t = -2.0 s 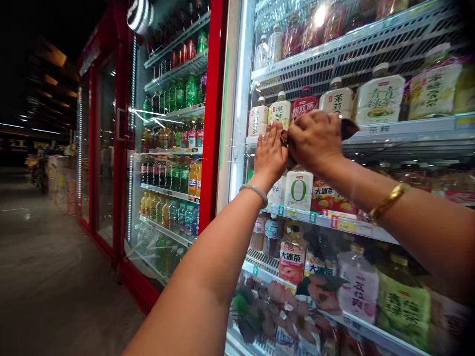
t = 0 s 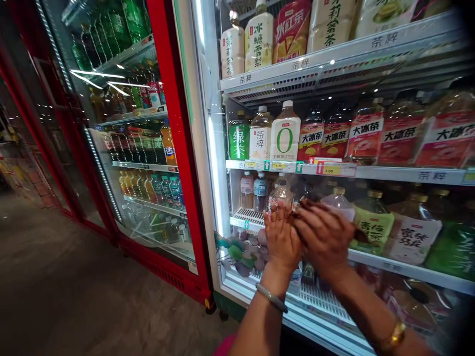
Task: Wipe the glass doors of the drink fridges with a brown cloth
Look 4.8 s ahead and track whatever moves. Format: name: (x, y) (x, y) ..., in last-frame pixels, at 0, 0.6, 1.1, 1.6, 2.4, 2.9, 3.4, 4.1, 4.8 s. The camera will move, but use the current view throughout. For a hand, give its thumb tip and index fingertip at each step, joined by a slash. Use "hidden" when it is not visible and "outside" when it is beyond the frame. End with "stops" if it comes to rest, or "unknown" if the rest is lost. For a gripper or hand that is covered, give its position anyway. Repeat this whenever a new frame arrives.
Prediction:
brown cloth: (327, 225) (378, 246) (416, 259) (422, 260) outside outside (424, 242) (397, 234) (400, 258)
left hand: (289, 229)/(286, 204) (322, 243)/(326, 215) (360, 255)/(369, 225) (370, 260)/(372, 227) (387, 251)/(387, 222) (434, 289)/(427, 245) (440, 271)/(441, 237) (412, 254)/(419, 238) (414, 283)/(425, 283)
right hand: (305, 227)/(296, 218) (340, 245)/(334, 233) (371, 262)/(361, 250) (377, 261)/(372, 249) (443, 256)/outside (449, 259)/outside unknown

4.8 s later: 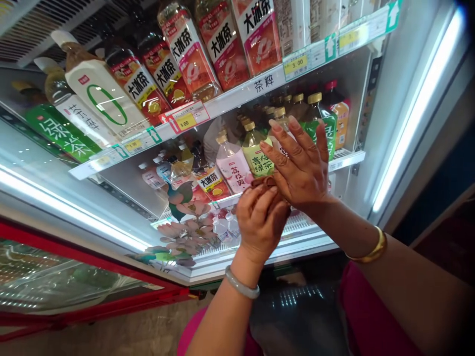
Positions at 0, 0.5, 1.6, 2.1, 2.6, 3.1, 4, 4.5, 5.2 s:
brown cloth: (263, 188) (257, 188) (245, 162) (257, 158) (250, 162) (258, 158) (303, 129) (324, 148) (315, 143)
left hand: (278, 203)/(279, 201) (272, 203)/(272, 201) (265, 176)/(265, 171) (276, 173)/(278, 166) (269, 175)/(269, 164) (280, 171)/(282, 160) (323, 146)/(329, 128) (326, 159)/(345, 122) (325, 157)/(338, 138)
right hand: (270, 165)/(257, 145) (273, 167)/(259, 145) (298, 152)/(300, 116) (301, 150)/(301, 116) (308, 146)/(310, 111) (327, 135)/(322, 103) (329, 134)/(324, 101) (328, 134)/(322, 101) (335, 132)/(328, 100)

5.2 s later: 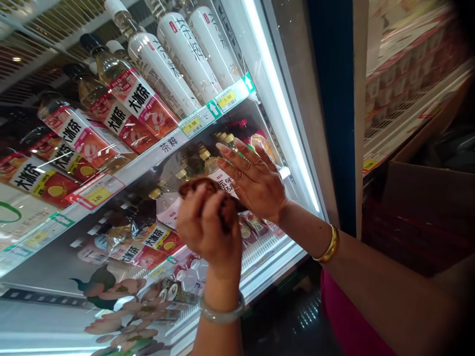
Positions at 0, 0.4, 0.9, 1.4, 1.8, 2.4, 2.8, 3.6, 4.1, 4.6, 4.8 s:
brown cloth: (212, 200) (193, 186) (196, 207) (209, 207) (218, 208) (197, 203) (214, 207) (249, 199) (256, 193) (264, 185) (242, 162)
left hand: (230, 204)/(224, 193) (216, 192)/(210, 179) (217, 208)/(204, 190) unknown
right hand: (233, 180)/(213, 161) (234, 183)/(214, 162) (231, 187)/(215, 160) (233, 186)/(215, 161) (234, 185)/(214, 162) (233, 186)/(215, 161) (234, 186)/(214, 161) (248, 172)/(227, 152) (259, 167)/(237, 144) (270, 160)/(248, 135) (276, 157)/(253, 132)

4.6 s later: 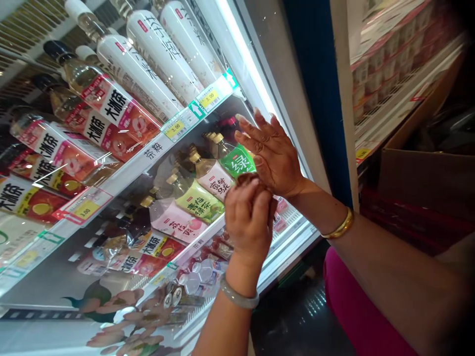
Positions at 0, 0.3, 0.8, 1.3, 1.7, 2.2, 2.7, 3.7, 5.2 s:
brown cloth: (254, 185) (226, 164) (236, 173) (240, 151) (239, 159) (220, 169) (208, 201) (171, 231) (190, 230)
left hand: (269, 195)/(269, 188) (248, 175)/(248, 165) (254, 181)/(253, 173) (256, 169)/(212, 131) (232, 232)/(186, 197) (237, 226)/(178, 200) (191, 266)/(149, 220) (173, 291)/(127, 252) (176, 265)/(120, 262)
right hand: (257, 159)/(232, 134) (262, 155)/(237, 131) (263, 156)/(239, 129) (252, 185)/(237, 154) (243, 168)/(233, 160) (219, 176)/(207, 162) (214, 204)/(198, 203) (179, 235)/(155, 231) (194, 232)/(177, 234)

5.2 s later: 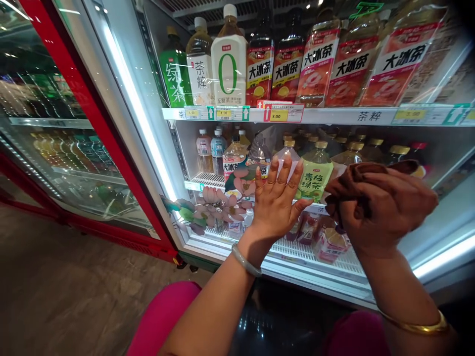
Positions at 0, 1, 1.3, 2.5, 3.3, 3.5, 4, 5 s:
brown cloth: (360, 193) (351, 185) (315, 201) (320, 175) (298, 123) (256, 98) (208, 80) (215, 40)
left hand: (311, 202)/(301, 165) (293, 189)/(296, 165) (290, 189)/(296, 166) (282, 188)/(289, 163) (250, 139)/(254, 96) (237, 124)/(231, 74) (196, 100)/(189, 53) (183, 33)/outside
right hand: (346, 196)/(353, 187) (340, 188)/(344, 177) (298, 208)/(298, 203) (309, 188)/(307, 184) (281, 133)/(278, 127) (244, 109)/(241, 103) (193, 82)/(196, 83) (200, 50)/(196, 48)

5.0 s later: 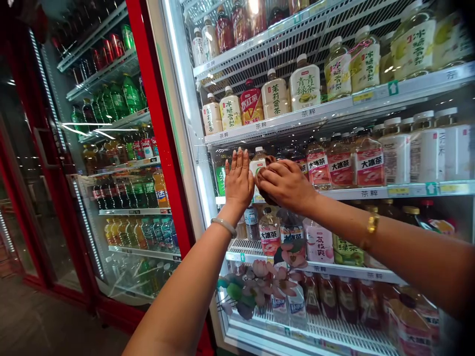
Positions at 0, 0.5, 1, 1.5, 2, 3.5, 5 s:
brown cloth: (271, 180) (292, 173) (303, 165) (324, 161) (338, 134) (421, 107) (450, 104)
left hand: (248, 171)/(246, 150) (267, 164)/(266, 141) (271, 161)/(268, 138) (296, 158)/(293, 134) (300, 154)/(297, 129) (378, 142)/(383, 110) (400, 134)/(410, 98)
right hand: (264, 185)/(260, 183) (290, 181)/(278, 178) (299, 183)/(291, 174) (315, 175)/(311, 170) (328, 146)/(321, 138) (409, 119)/(404, 114) (436, 122)/(430, 113)

